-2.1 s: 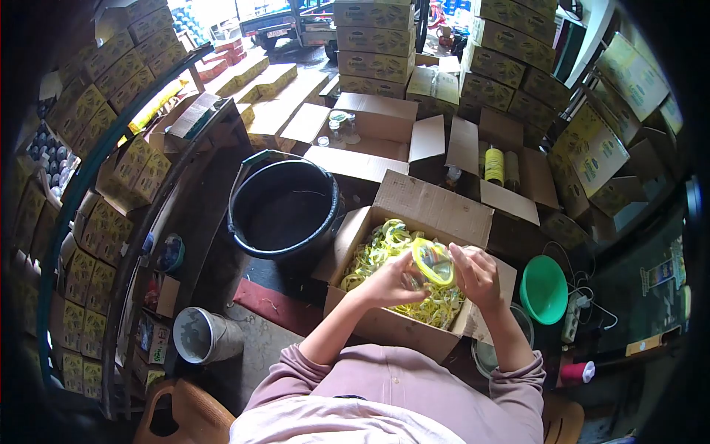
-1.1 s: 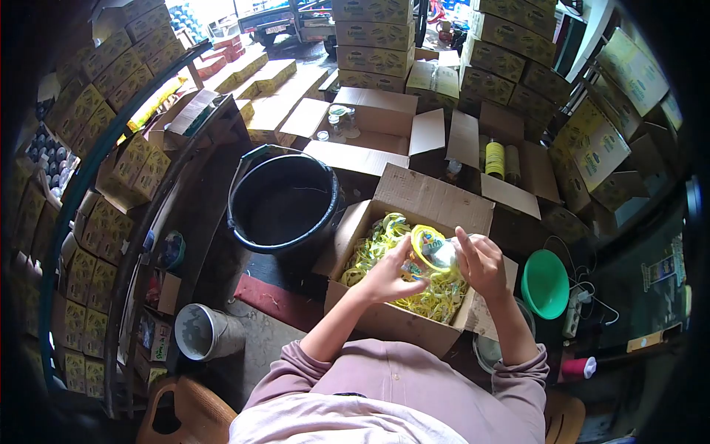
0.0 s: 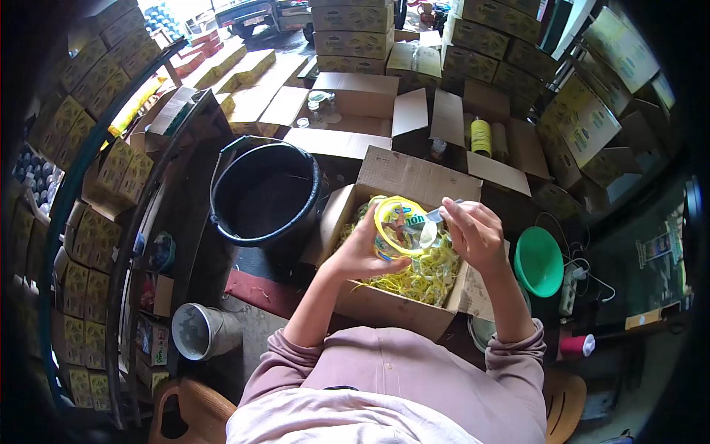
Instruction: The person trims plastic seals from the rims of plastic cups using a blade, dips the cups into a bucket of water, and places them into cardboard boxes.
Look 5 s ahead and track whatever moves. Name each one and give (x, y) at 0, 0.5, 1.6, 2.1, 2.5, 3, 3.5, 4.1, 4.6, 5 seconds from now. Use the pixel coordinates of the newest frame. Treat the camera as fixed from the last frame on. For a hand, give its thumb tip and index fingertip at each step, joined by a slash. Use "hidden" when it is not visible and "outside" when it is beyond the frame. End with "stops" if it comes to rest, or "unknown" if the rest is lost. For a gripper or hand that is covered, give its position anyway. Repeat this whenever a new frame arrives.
clear plastic cup with yellow rim: (401, 230) (405, 232) (409, 250) (406, 272) (402, 269) (392, 238) (376, 216) (382, 229) (395, 234) (394, 236)
small metal blade: (438, 213) (437, 215) (444, 214) (430, 226) (433, 224) (446, 238) (455, 248) (435, 234) stops
printed plastic cup seal: (410, 223) (416, 227) (422, 241) (427, 254) (437, 248) hidden hidden hidden hidden hidden
left hand: (408, 263)/(400, 207) (408, 255)/(395, 208) (411, 276)/(422, 242) (404, 299)/(414, 297) (380, 291)/(413, 296) (388, 275)/(404, 226) (389, 244)/(370, 189) (410, 262)/(381, 201) (415, 262)/(389, 211) (413, 267)/(389, 213)
right hand: (450, 219)/(446, 198) (439, 225)/(439, 204) (437, 237)/(433, 216) (430, 246)/(430, 223) (444, 223)/(446, 220) (466, 258)/(458, 217) (469, 262)/(461, 246) (430, 248)/(439, 238) stops

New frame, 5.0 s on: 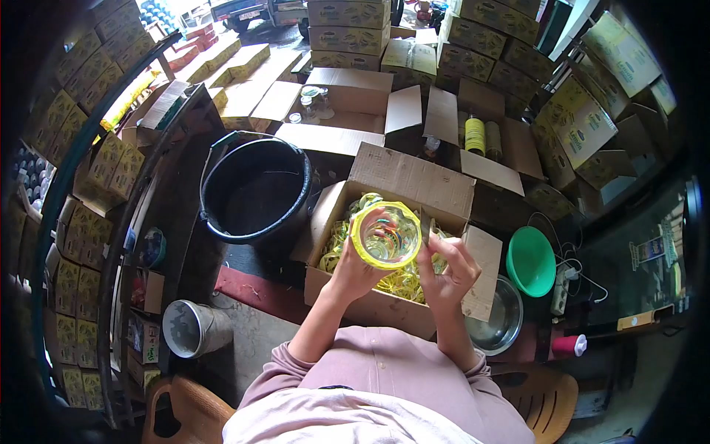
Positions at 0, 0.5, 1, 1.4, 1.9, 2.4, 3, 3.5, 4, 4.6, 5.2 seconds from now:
clear plastic cup with yellow rim: (386, 235) (399, 247) (404, 256) (399, 236) (400, 237) (399, 238) (402, 248) (380, 247) (355, 236) (363, 254) (368, 257)
small metal blade: (430, 231) (434, 223) (435, 225) (442, 226) (436, 222) (434, 222) (436, 229) (415, 243) (413, 236) (405, 247) (408, 245)
left hand: (405, 267)/(381, 212) (406, 273)/(395, 221) (409, 283)/(406, 231) (407, 266)/(393, 213) (415, 269)/(398, 215) (409, 269)/(401, 217) (412, 280)/(405, 227) (395, 274)/(378, 229) (382, 267)/(348, 208) (387, 285)/(356, 229) (384, 293)/(362, 235)
right hand: (421, 246)/(428, 235) (433, 243)/(438, 234) (438, 245)/(442, 233) (438, 245)/(445, 233) (435, 243)/(441, 231) (436, 242)/(439, 229) (434, 249)/(439, 237) (412, 261)/(418, 255) (409, 258)/(417, 246) (404, 266)/(410, 258) (408, 265)/(413, 255)

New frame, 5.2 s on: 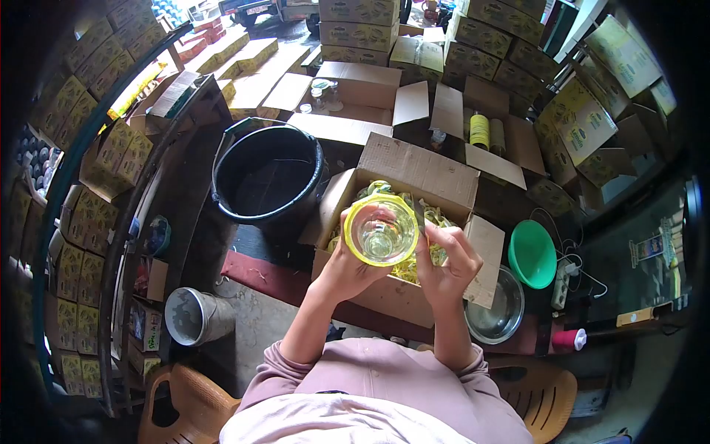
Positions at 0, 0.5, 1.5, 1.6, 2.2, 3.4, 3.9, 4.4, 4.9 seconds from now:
clear plastic cup with yellow rim: (380, 230) (396, 243) (403, 254) (405, 255) (419, 261) (441, 263) (434, 251) (436, 236) (434, 237)
small metal blade: (419, 215) (431, 220) (435, 228) (436, 229) (452, 241) (476, 248) (468, 236) (470, 218) (464, 212)
left hand: (395, 265)/(376, 208) (400, 276)/(394, 219) (416, 281)/(411, 234) (416, 285)/(414, 237) (427, 290)/(416, 236) (454, 290)/(442, 243) (445, 282)/(438, 231) (448, 266)/(436, 210) (437, 265)/(433, 211)
right hand: (419, 235)/(424, 224) (433, 239)/(439, 229) (440, 251)/(443, 242) (441, 251)/(445, 242) (452, 263)/(458, 252) (474, 265)/(481, 259) (468, 255)/(475, 248) (467, 239)/(475, 229) (466, 231)/(471, 221)

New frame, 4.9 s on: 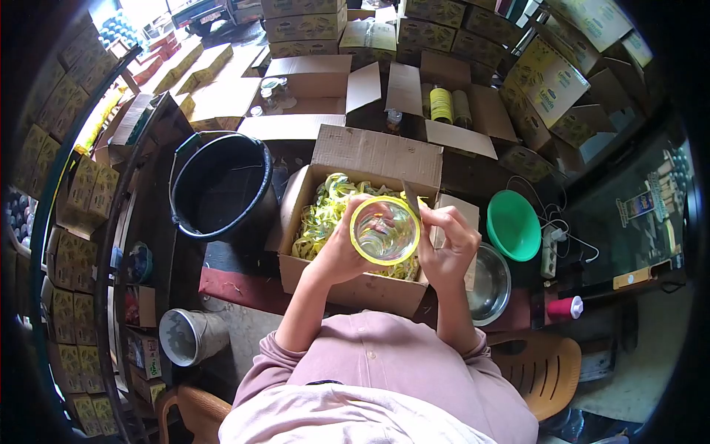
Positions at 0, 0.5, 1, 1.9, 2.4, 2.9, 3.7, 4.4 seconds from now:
clear plastic cup with yellow rim: (384, 231) (375, 210) (380, 223) (375, 219) (379, 229) (384, 237) (368, 210) (373, 210)
left hand: (393, 260)/(379, 203) (382, 239)/(369, 185) (383, 251)/(376, 195) (394, 254)/(380, 198) (390, 259)/(386, 212) (389, 268)/(389, 214) (393, 236)/(356, 184) (388, 239)/(357, 185)

